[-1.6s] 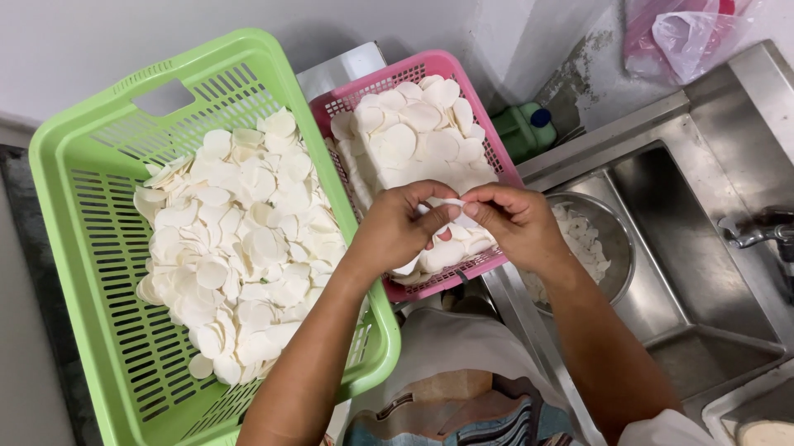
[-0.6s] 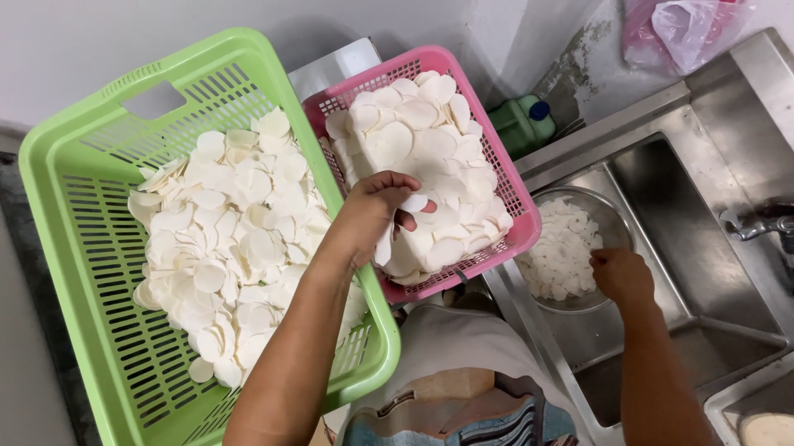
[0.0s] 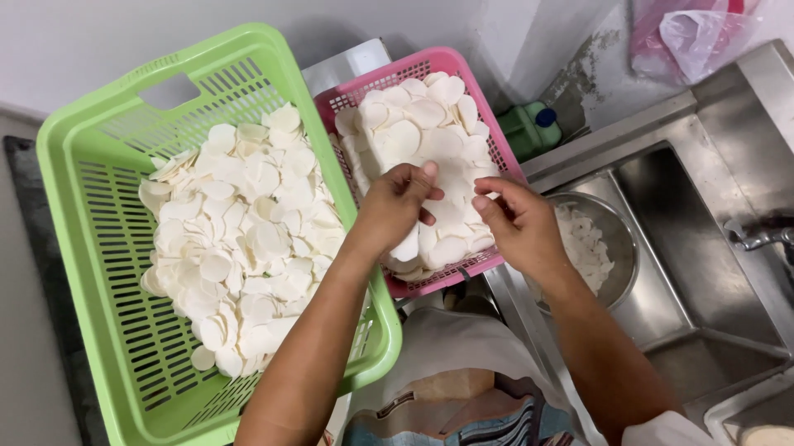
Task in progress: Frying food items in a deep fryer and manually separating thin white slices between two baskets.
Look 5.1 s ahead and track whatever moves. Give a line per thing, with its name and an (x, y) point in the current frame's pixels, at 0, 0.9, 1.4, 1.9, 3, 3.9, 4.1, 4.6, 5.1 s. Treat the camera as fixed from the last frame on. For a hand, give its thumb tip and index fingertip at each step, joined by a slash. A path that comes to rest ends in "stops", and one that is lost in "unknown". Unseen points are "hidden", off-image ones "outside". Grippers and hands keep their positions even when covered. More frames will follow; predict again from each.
bunch of thin white slices: (406, 243) (453, 206) (444, 206) (477, 210) (439, 205) (446, 221) (462, 226) (445, 226) (441, 204)
left hand: (433, 162)/(435, 185) (455, 213)/(450, 191) (437, 214)/(439, 195) (471, 223)/(469, 196) (444, 199)/(441, 194) (447, 216)/(450, 211) (466, 223)/(466, 212) (453, 228)/(452, 213) (440, 206)/(442, 210)
right hand: (481, 196)/(476, 182) (459, 200)/(461, 175) (535, 200)/(540, 185) (477, 225)/(494, 197) (469, 202)/(476, 180) (575, 233)/(578, 221) (545, 226)/(552, 207) (478, 218)/(487, 196) (467, 203)/(475, 180)

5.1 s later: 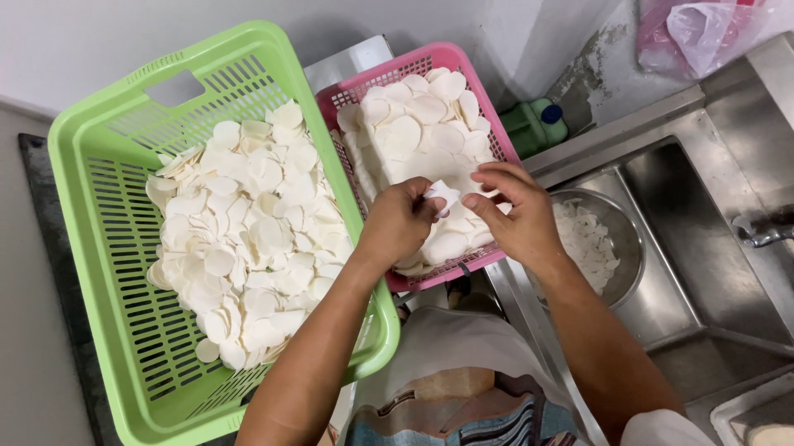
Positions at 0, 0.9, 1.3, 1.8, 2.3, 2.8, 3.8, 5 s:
left hand: (439, 201)/(441, 204) (437, 204)/(440, 179) (358, 184)/(362, 172) (239, 244)/(238, 226) (273, 251)/(254, 241) (259, 261)/(255, 217) (252, 253)/(246, 230) (254, 267)/(226, 237)
right hand: (466, 197)/(474, 174) (486, 209)/(486, 172) (601, 217)/(602, 194) (577, 233)/(582, 221) (553, 234)/(557, 217) (553, 266)/(563, 244) (284, 279)/(295, 238) (381, 206)/(374, 184)

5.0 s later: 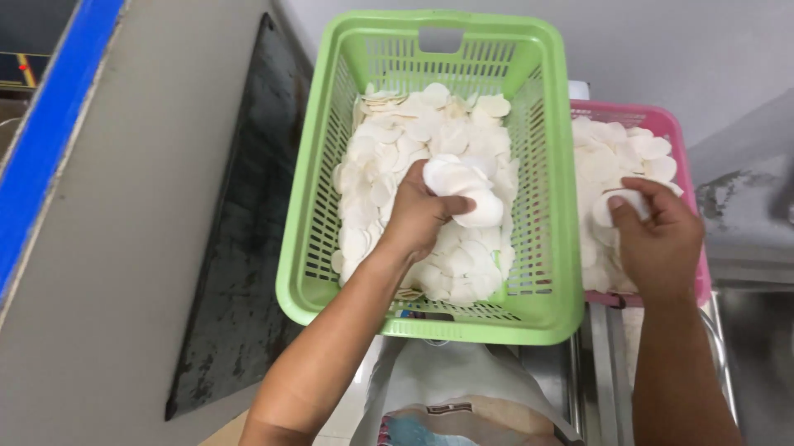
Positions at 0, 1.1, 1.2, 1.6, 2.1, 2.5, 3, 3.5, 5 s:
stack of thin white slices: (463, 190) (570, 167) (574, 170) (578, 173) (573, 183) (587, 192) (594, 198) (595, 193) (618, 222)
thin white slice: hidden (663, 187) (656, 185) (642, 187) (615, 183) hidden hidden hidden hidden
thin white slice: hidden hidden hidden hidden hidden (626, 196) (657, 209) (672, 218) hidden
left hand: (472, 204)/(447, 170) (589, 169)/(569, 159) (594, 171)/(576, 162) (596, 175)/(578, 166) (583, 183)/(573, 170) (606, 186)/(596, 186) (610, 188)/(601, 187) (600, 193)/(601, 176) (626, 223)/(614, 225)
right hand: (616, 205)/(622, 183) (666, 185)/(669, 182) (667, 182)/(665, 190) (653, 181)/(649, 193) (621, 181)/(632, 181) (617, 202)/(623, 187) (676, 200)/(650, 221) (666, 217)/(672, 205) (680, 211)/(685, 195)

